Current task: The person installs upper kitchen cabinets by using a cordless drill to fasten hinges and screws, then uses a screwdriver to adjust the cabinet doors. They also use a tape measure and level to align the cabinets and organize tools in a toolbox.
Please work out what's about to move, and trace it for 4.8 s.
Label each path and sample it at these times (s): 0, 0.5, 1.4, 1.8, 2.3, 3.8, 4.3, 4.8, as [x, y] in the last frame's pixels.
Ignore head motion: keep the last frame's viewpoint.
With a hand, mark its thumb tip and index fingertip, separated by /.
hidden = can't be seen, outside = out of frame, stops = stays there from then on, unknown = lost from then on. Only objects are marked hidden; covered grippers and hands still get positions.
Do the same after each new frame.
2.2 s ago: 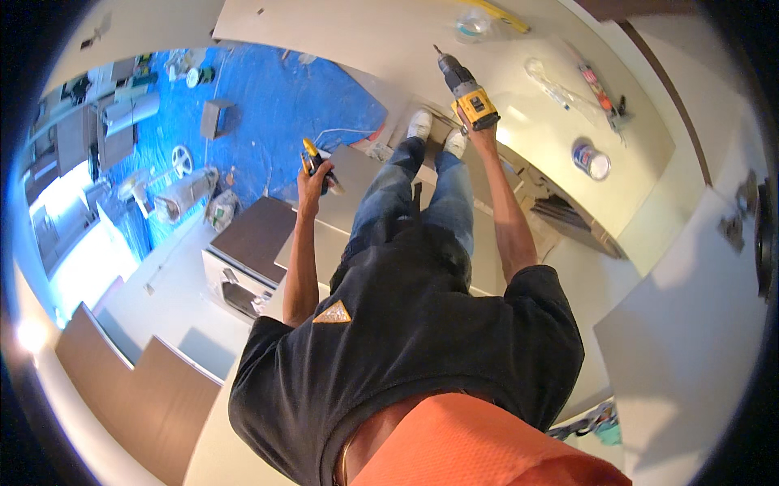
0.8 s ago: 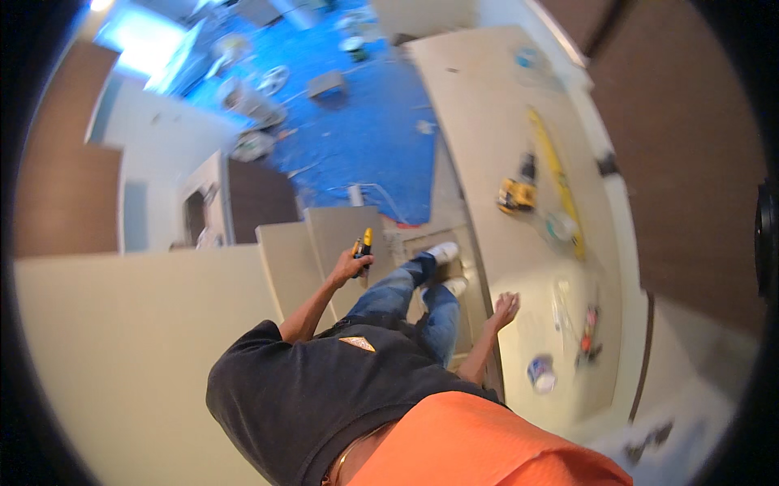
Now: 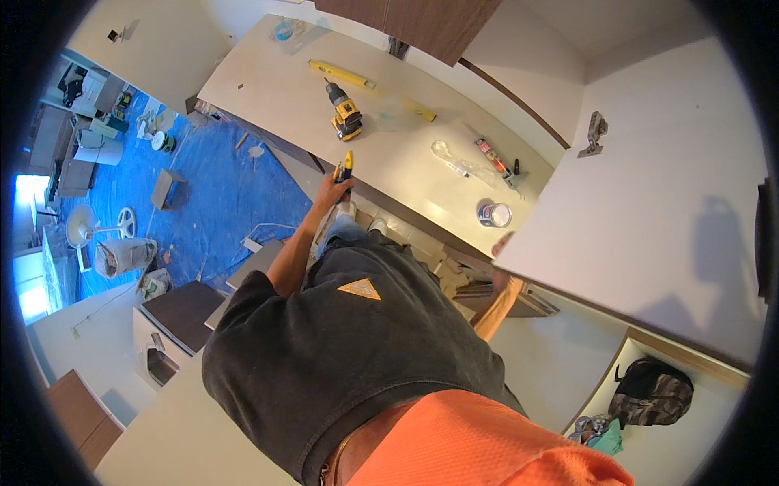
yellow and black cordless drill: [344, 113] [344, 113] [344, 113] [344, 113] [344, 113] [378, 107] [313, 79] [200, 112]
hand tool with yellow and black handle: [344, 173] [282, 227] [293, 265] [294, 263] [278, 251] [241, 194] [211, 183] [179, 229]
wood-grain cabinet door with white inside: [657, 200] [623, 96] [626, 73] [625, 60] [591, 62] hidden hidden hidden
left hand: [353, 181]/[349, 184] [294, 226]/[294, 229] [302, 263]/[303, 266] [304, 263]/[304, 266] [288, 251]/[289, 255] [248, 192]/[246, 195] [216, 179]/[216, 185] [181, 222]/[183, 226]
right hand: [518, 246]/[512, 233] [464, 141]/[468, 138] [483, 77]/[483, 78] [469, 76]/[475, 71] [435, 67]/[446, 60] [368, 105]/[370, 104] [305, 82]/[310, 86] [190, 122]/[193, 121]

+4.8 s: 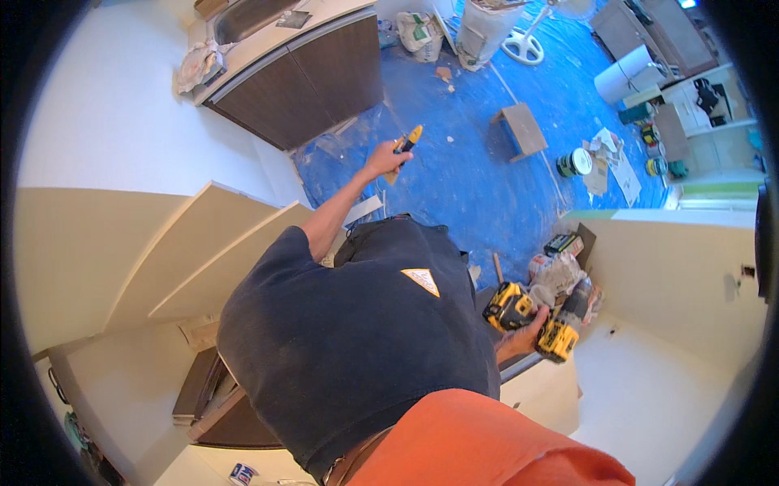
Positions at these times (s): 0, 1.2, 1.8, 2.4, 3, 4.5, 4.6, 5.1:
yellow and black cordless drill: [548, 323] [574, 64] [545, 22] [545, 30] [571, 65] [643, 18] [641, 15] [643, 6]
hand tool with yellow and black handle: [405, 146] [331, 8] [335, 13] hidden hidden hidden hidden hidden
left hand: [412, 157]/[406, 155] [335, 6]/[324, 10] [335, 0]/outside outside outside outside outside outside
right hand: [546, 309]/[545, 311] [565, 60]/[570, 64] [532, 19]/[538, 22] [534, 32]/[542, 36] [560, 68]/[563, 75] [638, 18]/[640, 21] [637, 14]/[638, 17] [638, 4]/[639, 7]

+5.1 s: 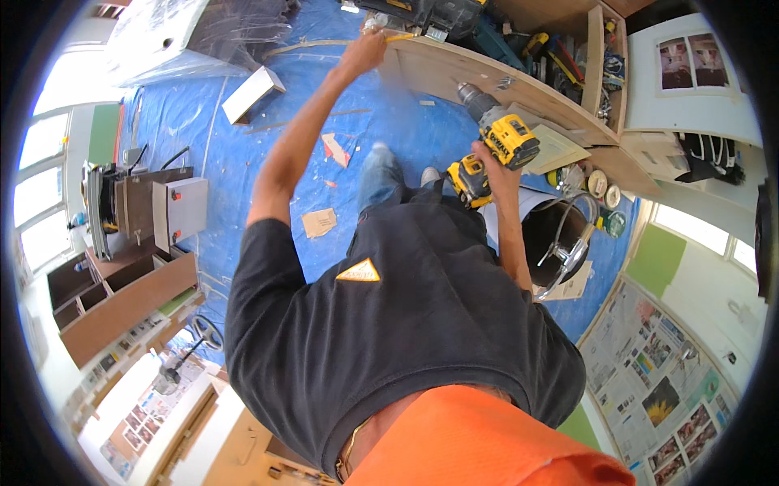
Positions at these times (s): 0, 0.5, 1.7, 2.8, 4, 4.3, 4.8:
yellow and black cordless drill: [499, 141] [488, 82] [475, 5] [463, 19] hidden hidden hidden
yellow pencil: [394, 38] [395, 28] hidden hidden outside stops
black DeWalt tool case: [424, 15] outside outside outside [407, 2] outside outside
left hand: [379, 46]/[388, 35] [386, 18]/[402, 13] outside outside outside stops
right hand: [476, 147]/[484, 141] [467, 77]/[480, 80] outside [470, 6]/[479, 16] [493, 44]/[486, 46] [438, 70]/[441, 74] [431, 62]/[444, 61]

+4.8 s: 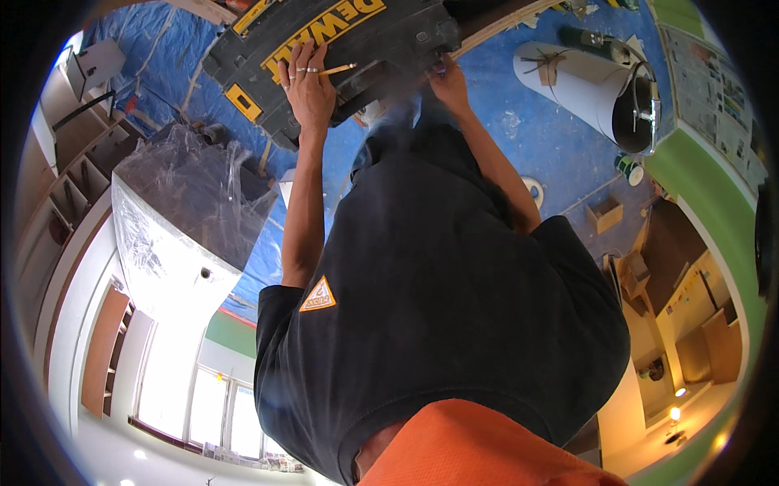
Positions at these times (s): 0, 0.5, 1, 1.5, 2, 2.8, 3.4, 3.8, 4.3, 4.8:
black DeWalt tool case: [331, 49] [329, 54] [329, 52] [328, 54] [331, 52] [285, 75] [283, 74] [285, 70] [299, 58] [313, 51]
right hand: [431, 70]/[436, 56] [434, 65]/[432, 64] [428, 65]/[432, 64] [424, 69]/[426, 62] [424, 59]/[419, 60] [321, 127]/[319, 122] [323, 118]/[329, 109] [333, 114]/[332, 103] [323, 116]/[312, 97] [331, 109]/[316, 89]

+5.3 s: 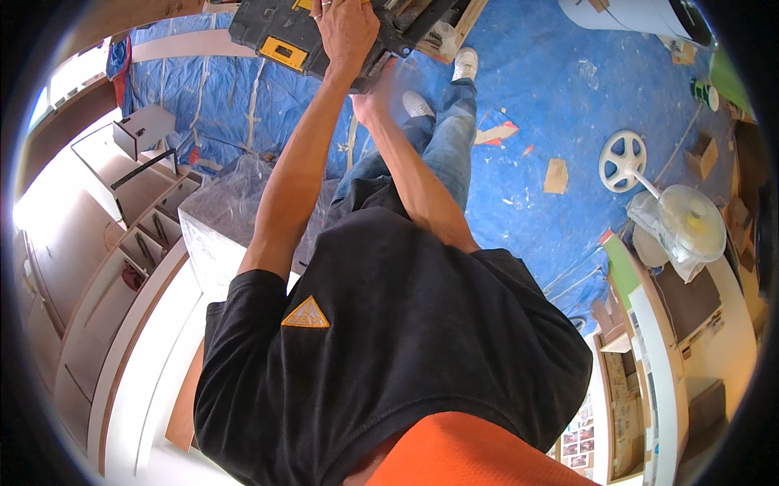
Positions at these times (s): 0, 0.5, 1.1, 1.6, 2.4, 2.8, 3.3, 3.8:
yellow pencil: hidden hidden outside hidden [384, 164] [420, 174] [400, 184] [334, 220]
black DeWalt tool case: [335, 24] outside outside outside outside outside outside outside
left hand: outside [369, 4]/outside outside unknown
right hand: [401, 61]/[374, 45] [461, 47]/[442, 27] [431, 35]/[427, 22] outside outside outside outside outside

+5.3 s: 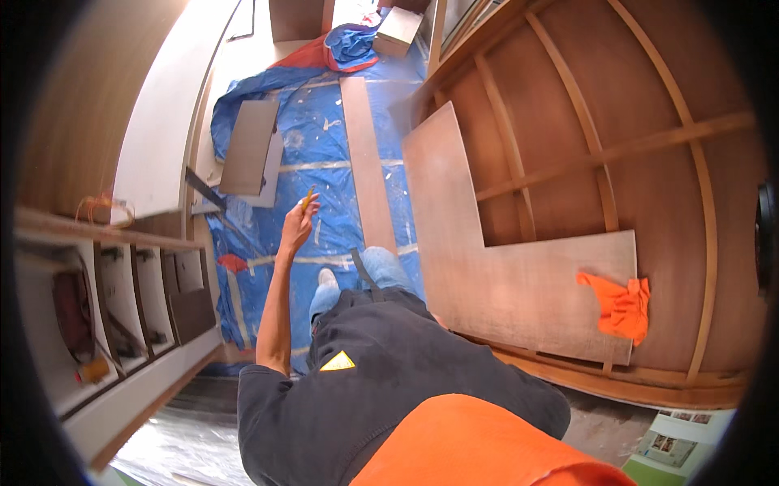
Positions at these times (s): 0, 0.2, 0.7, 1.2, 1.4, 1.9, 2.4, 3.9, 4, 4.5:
yellow pencil: [307, 200] [326, 142] [334, 82] [342, 14] outside outside outside [387, 16] [382, 14] [365, 13]
left hand: [310, 209]/[316, 200] [324, 146]/[330, 141] [337, 82]/[341, 83] [342, 14]/[346, 17] outside outside outside [382, 11]/[382, 17] [378, 9]/[379, 15] [361, 8]/[361, 15]
right hand: [418, 315]/[416, 311] [418, 286]/[417, 285] [432, 94]/[432, 94] [389, 124]/[389, 129] [381, 103]/[380, 109] [414, 28]/[415, 32] [323, 70]/[322, 76] [329, 79]/[329, 85] [314, 77]/[311, 79] [297, 66]/[296, 67]

